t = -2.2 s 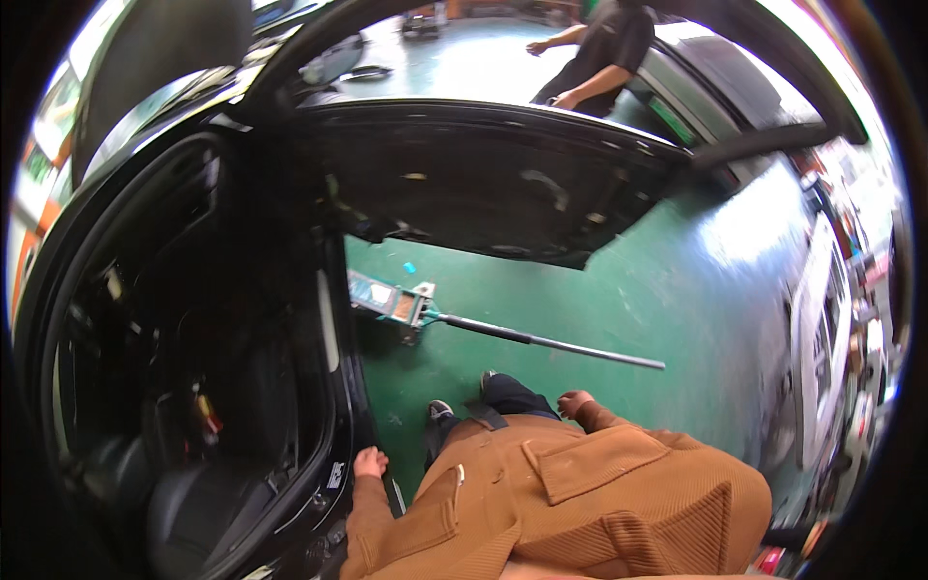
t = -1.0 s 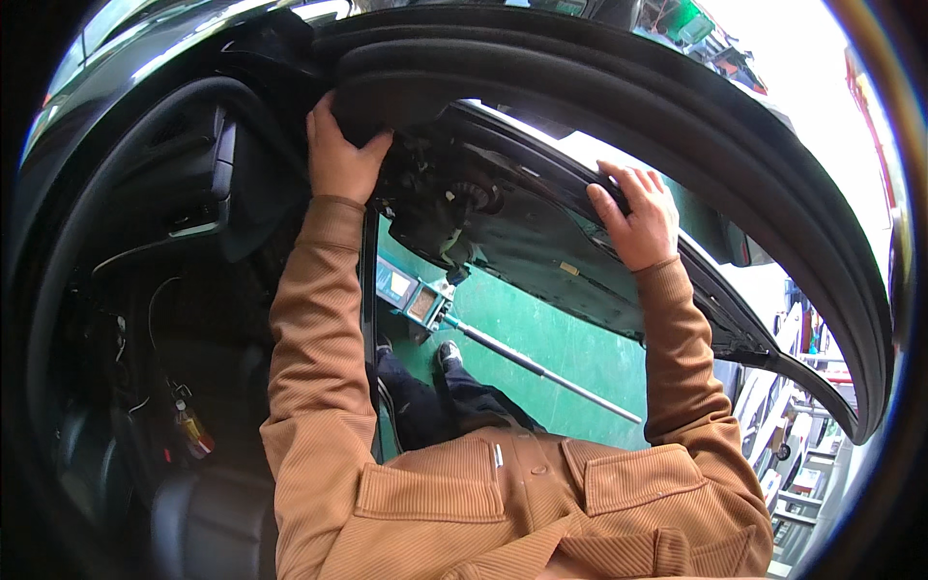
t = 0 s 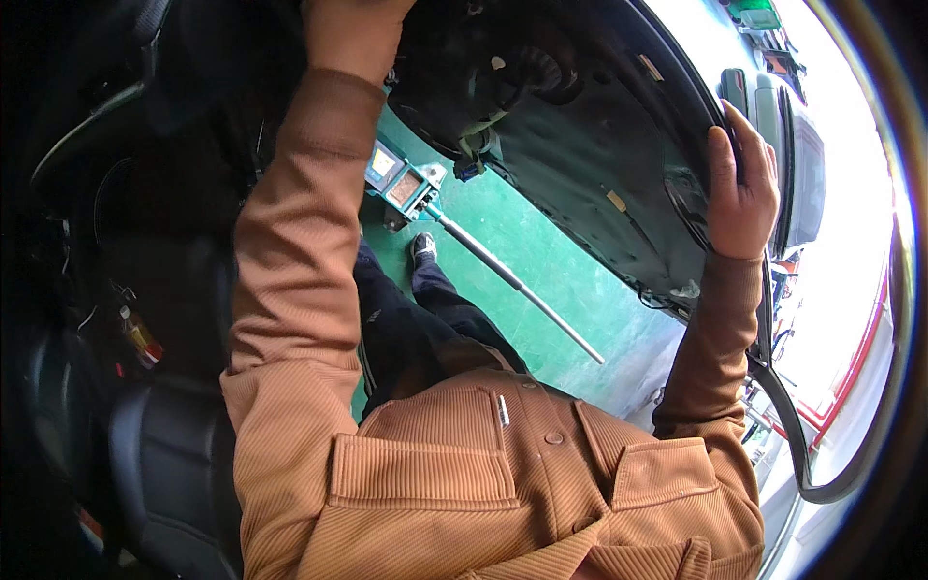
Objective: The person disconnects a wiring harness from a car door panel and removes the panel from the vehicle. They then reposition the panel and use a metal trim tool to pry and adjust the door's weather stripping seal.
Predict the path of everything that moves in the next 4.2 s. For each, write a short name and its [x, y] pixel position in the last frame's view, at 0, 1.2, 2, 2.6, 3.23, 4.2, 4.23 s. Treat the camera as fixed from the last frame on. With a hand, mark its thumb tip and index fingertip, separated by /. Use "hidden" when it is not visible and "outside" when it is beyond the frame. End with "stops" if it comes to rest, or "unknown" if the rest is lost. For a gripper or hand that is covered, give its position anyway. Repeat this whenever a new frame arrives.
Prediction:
left hand: outside outside outside outside outside [450, 5]/outside [452, 6]/outside
right hand: [712, 133]/[725, 109] [710, 132]/[725, 108] [707, 136]/[727, 115] [709, 138]/[726, 115] [730, 142]/[735, 115] stops

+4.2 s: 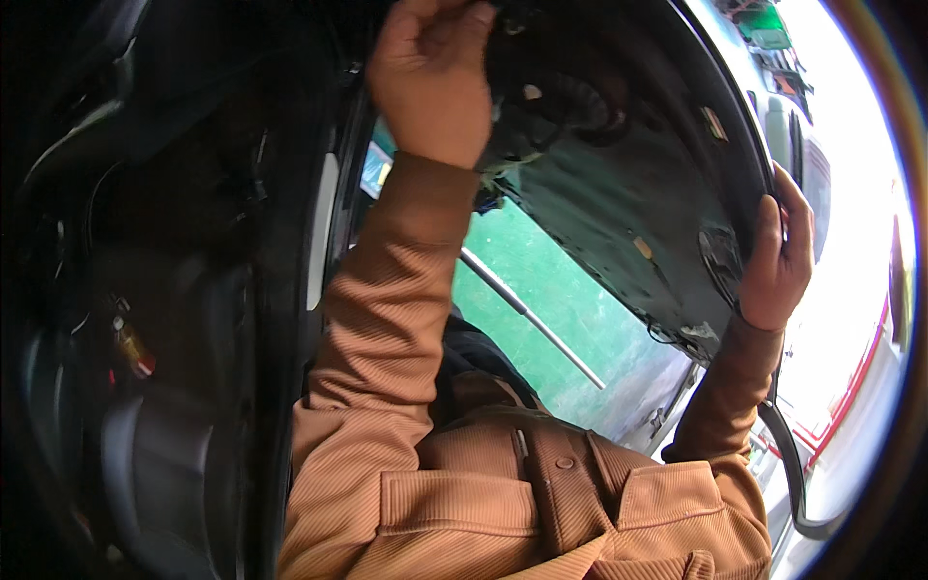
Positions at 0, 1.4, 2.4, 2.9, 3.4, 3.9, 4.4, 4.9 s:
metal trim pry tool: hidden [259, 172] [529, 102] [521, 99] [536, 112] [519, 101] [537, 81] [528, 86]
left hand: [486, 20]/[464, 0] [247, 221]/[244, 218] [511, 47]/[510, 45] [508, 45]/[509, 42] [518, 56]/[520, 55] [502, 42]/[507, 42] [477, 9]/[496, 39] [457, 25]/[471, 38]
right hand: [771, 201]/[778, 169] [778, 234]/[792, 195] [551, 163]/[532, 104] [545, 158]/[525, 105] [556, 175]/[535, 118] [537, 159]/[518, 103] [577, 138]/[541, 93] [568, 150]/[546, 95]

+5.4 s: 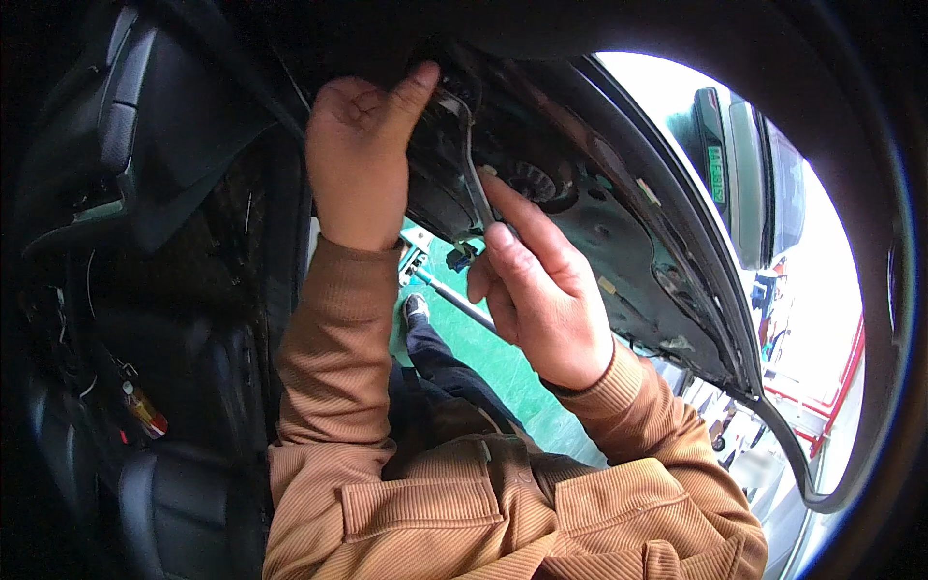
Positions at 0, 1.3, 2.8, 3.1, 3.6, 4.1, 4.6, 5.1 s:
metal trim pry tool: [477, 191] [464, 181] [689, 221] [690, 233] [585, 196] [470, 110] [466, 96] [473, 90]
long black window frame trim strip: [732, 75] hidden [775, 227] [778, 256] [780, 251] [770, 258] [766, 245] [772, 232]
left hand: [422, 79]/[388, 89] [409, 75]/[404, 71] [383, 93]/[343, 5] [389, 113]/[340, 21] [401, 75]/[304, 19] [392, 81]/[311, 18] [390, 74]/[320, 28] [406, 91]/[337, 43]
right hand: [501, 240]/[480, 192] [482, 235]/[470, 180] [678, 244]/[683, 196] [680, 241]/[677, 269] [613, 128]/[576, 90] [537, 42]/[535, 34] [526, 27]/[528, 40] [531, 30]/[530, 30]

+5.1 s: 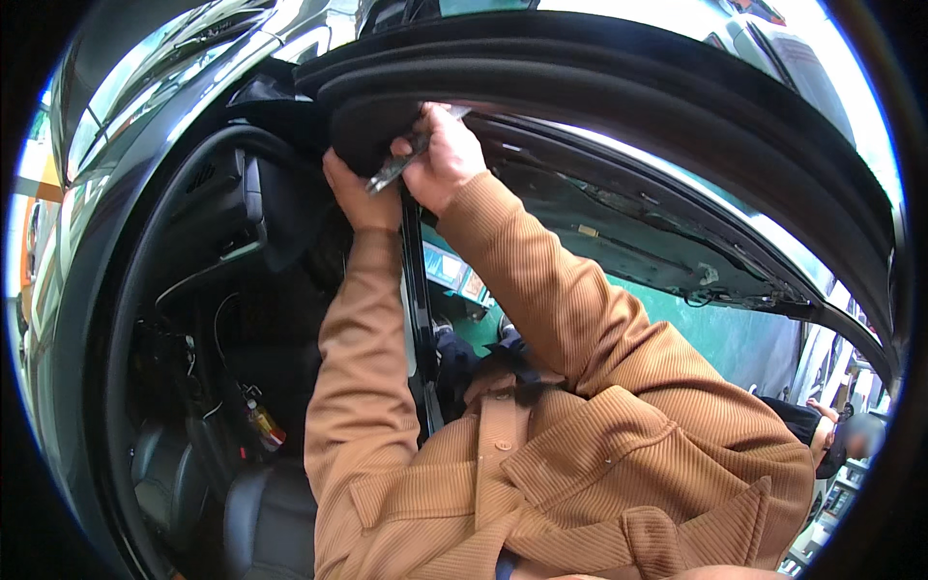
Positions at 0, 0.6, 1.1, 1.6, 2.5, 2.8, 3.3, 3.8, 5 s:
metal trim pry tool: [410, 151] [423, 168] [424, 171] [423, 175] [462, 162] [454, 164] [444, 179] [606, 169] [642, 106]
long black window frame trim strip: [616, 123] [607, 150] [623, 151] [636, 161] [557, 117] [564, 122] [621, 155] [525, 199] [488, 192]
black wiring harness connector: hidden hidden hidden hidden hidden hidden hidden [389, 156] [387, 132]
left hand: [394, 162]/[351, 150] [375, 153]/[328, 123] [362, 134]/[342, 121] [393, 142]/[366, 139] [401, 155]/[365, 144] [400, 144]/[376, 138] [393, 163]/[374, 154] [421, 214]/[398, 206] [397, 150]/[380, 128]
right hand: [422, 109]/[423, 109] [419, 127]/[420, 123] [416, 125]/[417, 123] [416, 124]/[420, 123] [454, 115]/[447, 115] [449, 110]/[444, 114] [444, 138]/[440, 135] [581, 159]/[562, 150] [641, 128]/[614, 121]

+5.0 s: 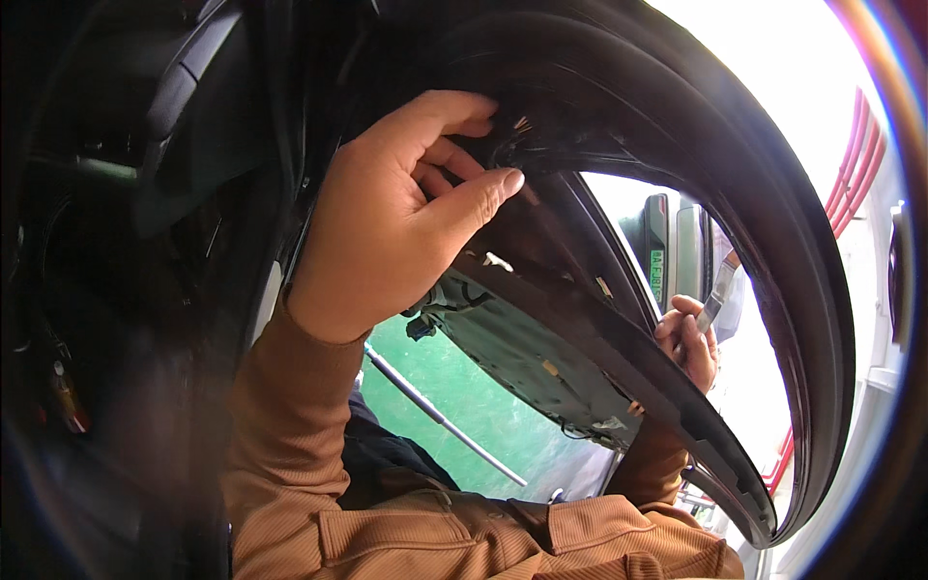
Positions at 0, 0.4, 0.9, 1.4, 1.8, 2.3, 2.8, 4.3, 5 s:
metal trim pry tool: [712, 304] [701, 322] [662, 366] [654, 381] [654, 377] [640, 368] [618, 367] [559, 249] [579, 227]
black wiring harness connector: [510, 148] [517, 143] [519, 149] [502, 143] [506, 149] [475, 107] [460, 105] [501, 128] [497, 126]
left hand: [497, 182]/[495, 130] [504, 166]/[486, 122] [511, 164]/[495, 148] [522, 157]/[507, 149] [525, 155]/[507, 157] [489, 120]/[466, 148] [457, 104]/[446, 116] [477, 128]/[491, 135] [474, 134]/[484, 133]
right hand: [696, 319]/[677, 297] [700, 320]/[667, 307] [693, 329]/[661, 334] [694, 329]/[660, 340] [697, 325]/[661, 342] [671, 323]/[640, 354] [642, 319]/[624, 339] [552, 317]/[559, 231] [590, 287]/[559, 222]

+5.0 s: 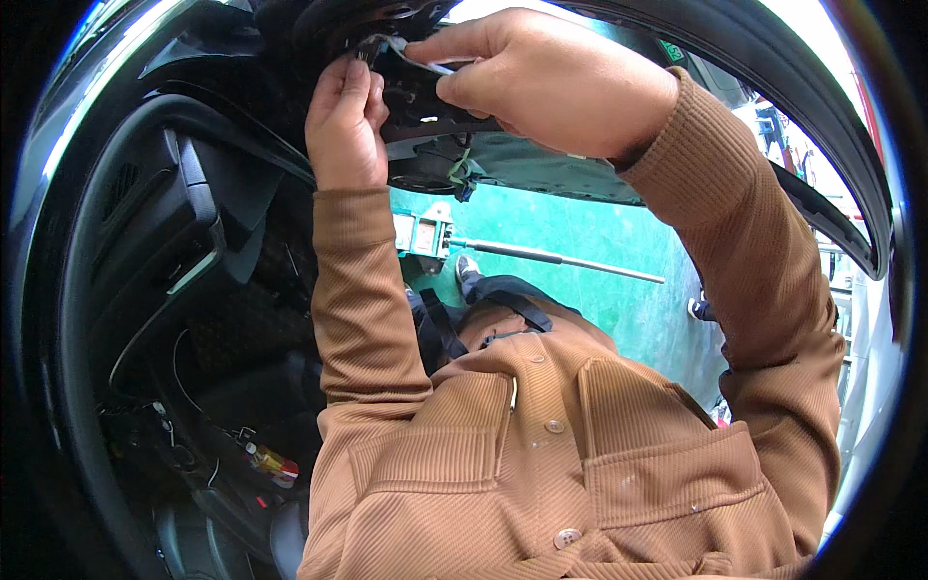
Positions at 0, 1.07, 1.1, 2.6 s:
metal trim pry tool: [432, 65] [544, 260] [541, 257] hidden
black wiring harness connector: [365, 51] [312, 100] [307, 95] hidden
left hand: [358, 66]/[367, 57] [315, 118]/[318, 96] [313, 115]/[315, 95] [344, 328]/[342, 327]
right hand: [459, 89]/[428, 70] [559, 279]/[543, 259] [557, 277]/[541, 258] [583, 304]/[574, 301]

